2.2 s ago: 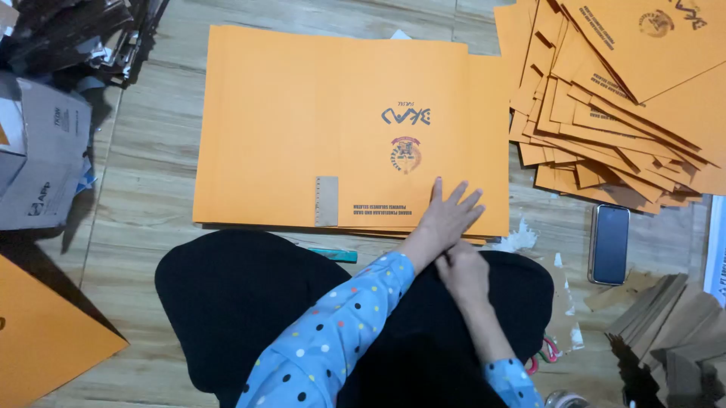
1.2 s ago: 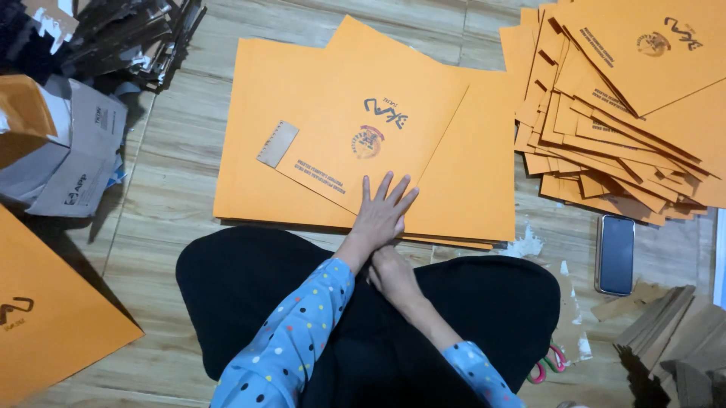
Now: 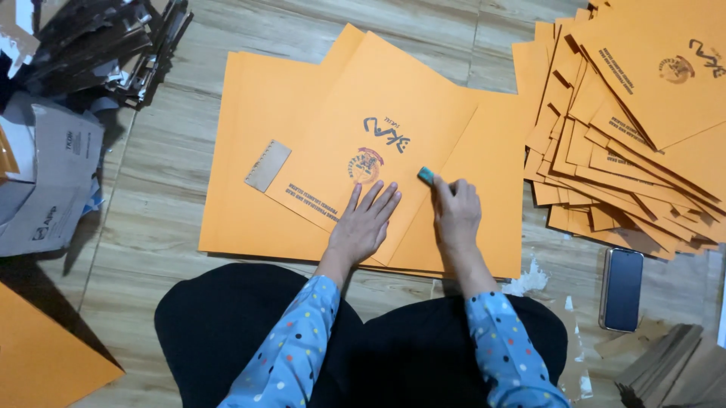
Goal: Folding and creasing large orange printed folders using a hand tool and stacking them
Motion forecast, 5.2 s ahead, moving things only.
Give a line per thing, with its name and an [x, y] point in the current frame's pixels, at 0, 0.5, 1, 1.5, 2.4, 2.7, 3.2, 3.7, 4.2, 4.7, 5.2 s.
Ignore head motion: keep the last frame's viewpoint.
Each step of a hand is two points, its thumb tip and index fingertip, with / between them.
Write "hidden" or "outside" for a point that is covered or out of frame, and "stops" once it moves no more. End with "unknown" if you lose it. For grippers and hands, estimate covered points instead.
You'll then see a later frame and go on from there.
small teal creasing tool: [432, 180] [476, 102] [487, 93] [468, 103] [505, 118] [500, 120] [465, 131] [400, 235] [480, 105] [388, 258] [379, 288]
right hand: [435, 186]/[435, 181] [482, 124]/[485, 114] [489, 112]/[498, 100] [462, 113]/[479, 103] [507, 129]/[522, 128] [492, 127]/[499, 116] [463, 135]/[470, 129] [402, 241]/[402, 232] [475, 110]/[487, 105] [387, 265]/[391, 251] [380, 294]/[383, 284]

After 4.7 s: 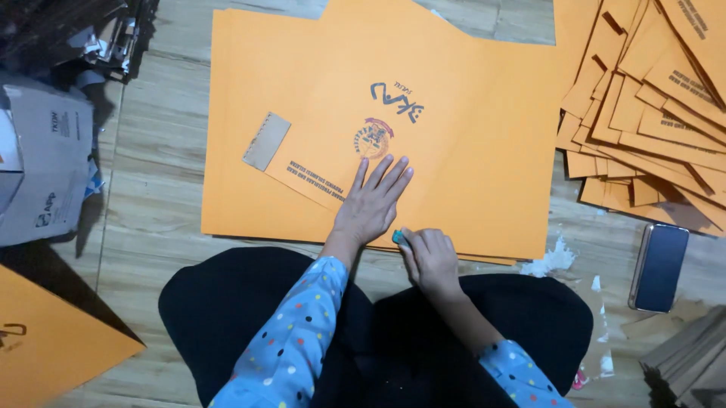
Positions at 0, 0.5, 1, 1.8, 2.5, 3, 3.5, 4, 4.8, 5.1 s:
orange printed folder: [382, 116] [382, 116] [383, 123] [453, 134] outside stops
orange printed folder: [254, 85] [254, 85] [254, 85] [254, 85] [254, 85] [254, 85] [379, 135] [389, 126] [510, 112] [533, 53]
small teal creasing tool: [400, 238] [391, 270] [400, 272] stops
small cardboard ruler: [267, 142] [267, 142] [267, 142] [244, 165] [238, 167] [238, 167] [238, 167] [238, 167] [230, 158] [227, 161]
left hand: [394, 200]/[413, 169] [396, 202]/[407, 169] [389, 214]/[393, 182] [315, 197]/[297, 162] [368, 239]/[377, 221] [368, 236]/[371, 225] [364, 241]/[382, 225] [368, 244]/[385, 226] [305, 184]/[265, 154] [289, 122]/[269, 103]
right hand: [399, 248]/[404, 232] [391, 279]/[395, 267] [406, 229]/[402, 227] [500, 206]/[500, 203] [578, 225]/[571, 222] [570, 228]/[564, 221] [595, 230]/[592, 229] [580, 162]/[562, 167] [670, 187]/[677, 194] outside

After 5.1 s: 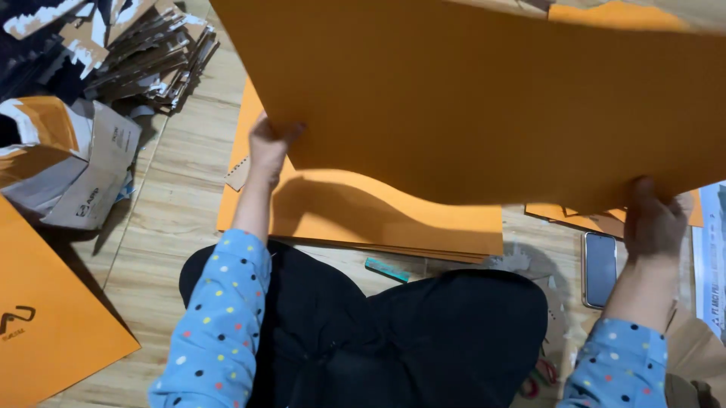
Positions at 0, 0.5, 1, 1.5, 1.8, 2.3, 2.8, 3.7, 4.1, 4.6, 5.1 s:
orange printed folder: [471, 102] [479, 109] [456, 80] [432, 165] [405, 158] [399, 160] [398, 155] [405, 165] [406, 170] [396, 164] [419, 168]
left hand: [303, 126]/[290, 113] [300, 150]/[298, 145] [311, 151]/[300, 138] [339, 192]/[331, 182] [332, 171]/[321, 183] [347, 192]/[334, 183] [346, 188]/[336, 180] [300, 186]/[288, 176] [286, 180]/[275, 168] [290, 184]/[265, 178] [302, 188]/[293, 186]
right hand: [637, 183]/[644, 167] [544, 187]/[564, 174] [542, 195]/[563, 195] [496, 174]/[500, 166] [367, 206]/[368, 189] [351, 208]/[363, 195] [402, 189]/[442, 152] [505, 186]/[504, 184] [544, 203]/[526, 214] [517, 194]/[524, 205] [551, 189]/[549, 191]

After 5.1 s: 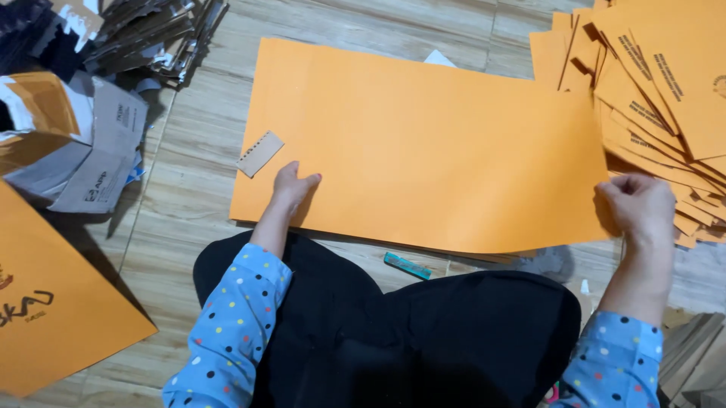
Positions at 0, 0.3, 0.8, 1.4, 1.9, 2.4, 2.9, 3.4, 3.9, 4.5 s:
orange printed folder: [448, 156] [441, 152] [416, 149] [432, 144] [430, 143] [431, 145] [429, 145] [428, 145] [425, 145] [419, 144]
small cardboard ruler: [260, 153] [260, 153] [260, 153] [260, 153] [244, 142] [295, 178] [347, 214] stops
left hand: [319, 174]/[309, 171] [355, 186]/[347, 177] [364, 184]/[355, 179] [353, 177]/[348, 172] [234, 184]/[274, 141] [243, 185]/[272, 142] [346, 236]/[356, 191] [338, 236]/[349, 192] [338, 238]/[350, 197] [348, 233]/[349, 202]
right hand: [603, 190]/[600, 194] [464, 173]/[471, 169] [360, 197]/[367, 197] [443, 182]/[485, 149] [440, 183]/[483, 152] [440, 184]/[483, 155] [438, 182]/[481, 153] [438, 183]/[481, 155] [435, 181]/[477, 153] [425, 181]/[468, 152]

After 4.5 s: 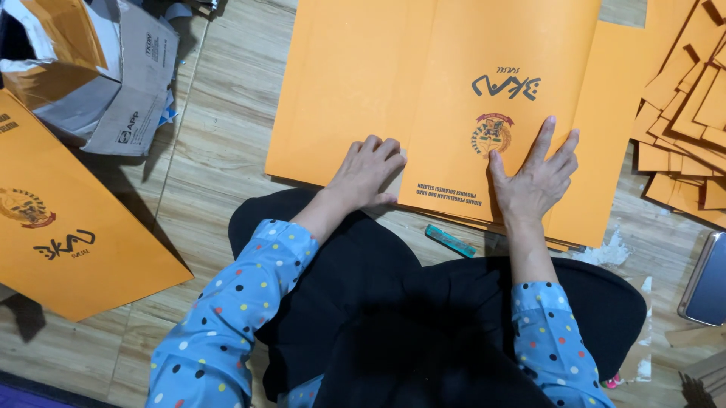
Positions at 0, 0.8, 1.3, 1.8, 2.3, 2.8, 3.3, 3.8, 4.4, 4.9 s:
left hand: [392, 200]/[397, 166] [384, 196]/[397, 165] [384, 205]/[397, 164] [383, 207]/[397, 165] [389, 171]/[394, 168] [391, 164]/[396, 171] [376, 166]/[389, 171] [399, 181]/[397, 174] [410, 188]/[401, 172] [414, 189]/[409, 170]

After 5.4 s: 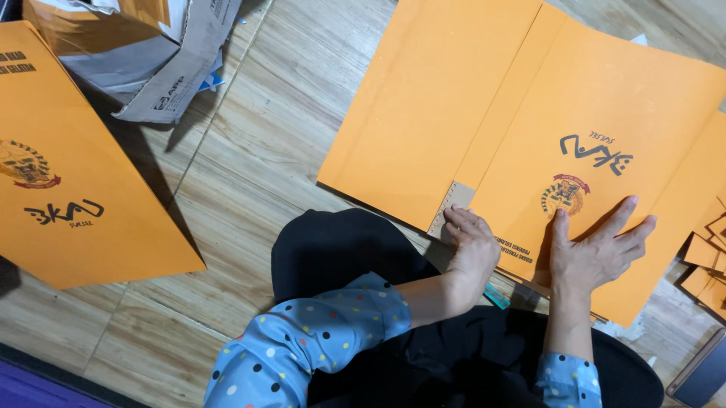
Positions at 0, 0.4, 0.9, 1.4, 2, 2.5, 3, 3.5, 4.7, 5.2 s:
orange printed folder: [579, 162] [580, 163] [582, 167] [578, 170] [576, 170] [571, 170] [568, 167] [566, 167] [565, 160] [559, 170]
left hand: [471, 234]/[465, 211] [438, 242]/[465, 212] [440, 218]/[457, 217] [446, 229]/[461, 225] [441, 228]/[456, 216] [445, 225]/[458, 222] [511, 244]/[545, 217] [516, 240]/[563, 218] [527, 236]/[559, 219] [515, 237]/[555, 219]
right hand: [563, 206]/[635, 201] [563, 207]/[636, 202] [569, 210]/[643, 202] [563, 215]/[642, 205] [561, 216]/[636, 207] [559, 218]/[627, 208] [560, 216]/[626, 206] [569, 238]/[631, 228] [646, 189]/outside [693, 98]/outside

